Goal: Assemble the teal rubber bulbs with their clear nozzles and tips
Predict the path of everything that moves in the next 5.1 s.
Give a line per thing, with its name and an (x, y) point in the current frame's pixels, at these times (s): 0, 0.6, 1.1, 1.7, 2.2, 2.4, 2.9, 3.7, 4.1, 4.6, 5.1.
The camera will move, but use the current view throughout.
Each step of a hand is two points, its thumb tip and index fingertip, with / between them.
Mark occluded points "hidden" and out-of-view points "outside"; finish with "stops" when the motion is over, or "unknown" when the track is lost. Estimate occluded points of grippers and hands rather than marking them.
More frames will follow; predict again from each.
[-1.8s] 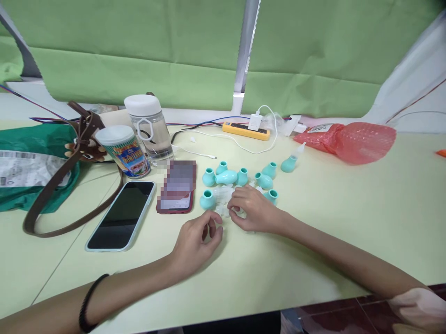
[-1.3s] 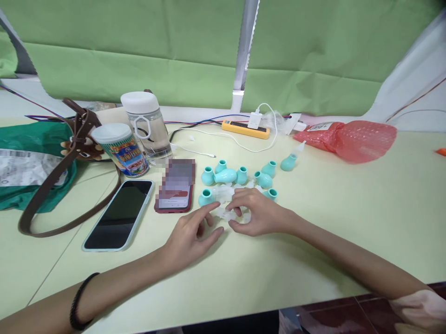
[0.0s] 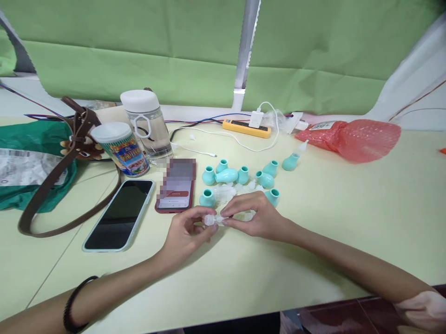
teal rubber bulb: (272, 198) (272, 198) (272, 198) (272, 198) (272, 198) (272, 198) (272, 196) (250, 223) (247, 229) (247, 227) (251, 229)
clear plastic nozzle: (213, 220) (213, 221) (212, 221) (216, 228) (219, 239) (215, 225) (219, 225) (220, 230) (218, 230) (218, 232) (221, 236)
left hand: (220, 227)/(218, 215) (219, 227)/(218, 216) (219, 228)/(219, 218) (219, 235)/(221, 224) (221, 247)/(225, 233) (218, 232)/(218, 222) (221, 231)/(228, 216) (224, 235)/(224, 229) (226, 231)/(223, 229) (222, 241)/(227, 234) (225, 245)/(232, 239)
right hand: (225, 223)/(222, 223) (227, 222)/(222, 226) (227, 225)/(220, 227) (222, 237)/(214, 224) (228, 249)/(217, 234) (254, 196)/(254, 178) (275, 201)/(287, 198) (245, 236)/(244, 223) (240, 243)/(239, 226) (238, 237)/(239, 227) (241, 244)/(241, 229)

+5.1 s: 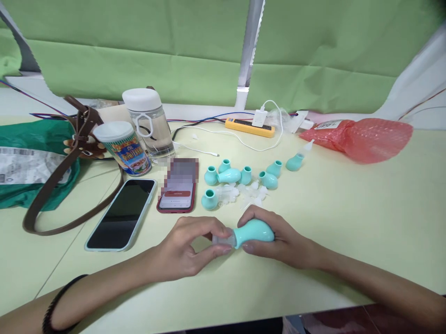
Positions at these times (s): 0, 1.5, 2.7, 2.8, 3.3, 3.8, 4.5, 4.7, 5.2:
teal rubber bulb: (255, 233) (203, 241) (210, 252) (208, 250) (219, 255) (301, 178) (297, 174) stops
clear plastic nozzle: (224, 239) (221, 228) (232, 247) (230, 244) (242, 241) (306, 166) (302, 165) stops
translucent white tip: hidden hidden (243, 245) (241, 241) (255, 232) (310, 157) stops
left hand: (227, 248)/(235, 243) (222, 237)/(225, 221) (229, 254)/(234, 244) (228, 254)/(233, 243) (227, 262)/(233, 225) (218, 242)/(233, 236) (218, 241)/(230, 239) (217, 241)/(229, 239) (221, 242)/(231, 224)
right hand: (245, 248)/(244, 232) (266, 191)/(264, 187) (252, 247)/(248, 252) (250, 248)/(245, 250) (260, 235)/(252, 233) (312, 157)/(313, 162) (280, 177)/(275, 171) (253, 213)/(242, 199) (245, 216)/(244, 206)

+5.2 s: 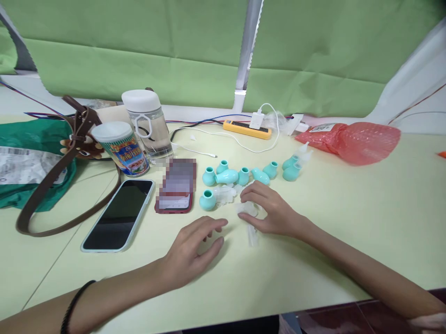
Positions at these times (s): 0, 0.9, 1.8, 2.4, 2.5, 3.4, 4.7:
teal rubber bulb: (261, 176) (261, 177) (253, 222) (246, 234) (246, 234) (259, 202) (255, 228)
clear plastic nozzle: (245, 210) (222, 233) (220, 231) (222, 236) (221, 236) (218, 238) (217, 230)
left hand: (219, 241)/(229, 223) (222, 237)/(224, 228) (221, 241)/(223, 227) (223, 245)/(228, 231) (222, 243)/(227, 228) (223, 243)/(227, 233) (225, 239)/(226, 236)
right hand: (243, 216)/(242, 206) (265, 179)/(266, 173) (261, 233)/(243, 220) (241, 243)/(233, 229) (244, 241)/(234, 228) (249, 203)/(245, 208) (229, 230)/(221, 231)

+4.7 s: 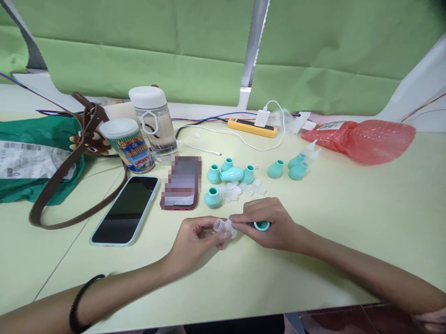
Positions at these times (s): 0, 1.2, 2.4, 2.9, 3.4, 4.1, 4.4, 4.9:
teal rubber bulb: (262, 225) (262, 222) (259, 220) (257, 232) (259, 234) (258, 234) (262, 232) (250, 241)
clear plastic nozzle: (224, 226) (223, 226) (224, 228) (222, 229) (225, 233) (228, 241) (224, 230) (234, 232)
left hand: (231, 235)/(232, 233) (230, 235)/(232, 224) (229, 235)/(234, 223) (230, 236)/(234, 227) (232, 242)/(236, 228) (234, 248)/(239, 233) (225, 237)/(232, 220) (236, 243)/(240, 229)
right hand: (235, 227)/(227, 227) (233, 232)/(231, 231) (231, 230)/(230, 227) (229, 232)/(237, 227) (229, 237)/(235, 240) (234, 250)/(234, 246) (237, 252)/(227, 232) (234, 253)/(226, 211)

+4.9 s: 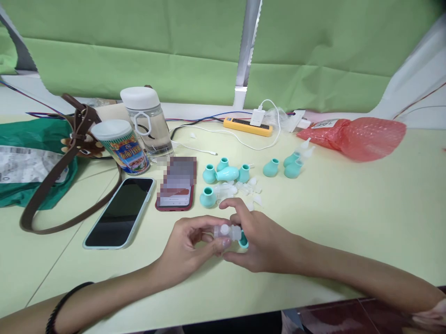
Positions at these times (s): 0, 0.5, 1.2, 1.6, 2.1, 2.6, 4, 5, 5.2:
teal rubber bulb: (243, 240) (246, 236) (242, 210) (239, 225) (242, 221) (240, 221) (202, 238) (202, 243) (200, 242)
clear plastic nozzle: (227, 232) (225, 226) (213, 217) (213, 221) (214, 224) (216, 226) (222, 227) (220, 232) (218, 230)
translucent white tip: hidden hidden hidden hidden hidden hidden (233, 218) (230, 227) (229, 224)
left hand: (229, 243)/(233, 228) (229, 235)/(232, 224) (217, 220)/(218, 218) (218, 224)/(220, 221) (219, 234)/(223, 216) (220, 238)/(229, 223) (227, 241)/(229, 228) (226, 241)/(232, 245) (226, 239)/(231, 241)
right hand: (228, 253)/(219, 211) (241, 260)/(231, 219) (243, 224)/(236, 204) (236, 223)/(223, 218) (230, 235)/(225, 215) (226, 245)/(225, 225) (242, 223)/(231, 216) (239, 235)/(228, 229) (236, 233)/(226, 227)

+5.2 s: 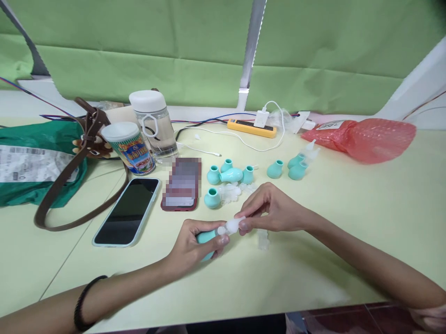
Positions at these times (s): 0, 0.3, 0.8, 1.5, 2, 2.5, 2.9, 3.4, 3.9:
teal rubber bulb: (206, 241) (212, 244) (302, 179) (294, 181) (288, 183) stops
clear plastic nozzle: (224, 230) (232, 230) (312, 167) (304, 170) (297, 173) stops
translucent white tip: (235, 225) (244, 224) (320, 162) (312, 164) (304, 166) stops
left hand: (232, 238)/(236, 241) (227, 241)/(235, 224) (225, 235)/(232, 236) (217, 228)/(225, 223) (215, 219)/(221, 199) (213, 210)/(219, 194) (212, 209)/(219, 192) (212, 217)/(220, 203) (213, 217)/(221, 208)
right hand: (242, 233)/(232, 227) (260, 227)/(248, 222) (324, 160)/(335, 164) (279, 177)/(275, 176) (234, 200)/(227, 200) (233, 201)/(234, 203) (233, 202)/(233, 205) (247, 183)/(243, 184) (243, 195)/(237, 194)

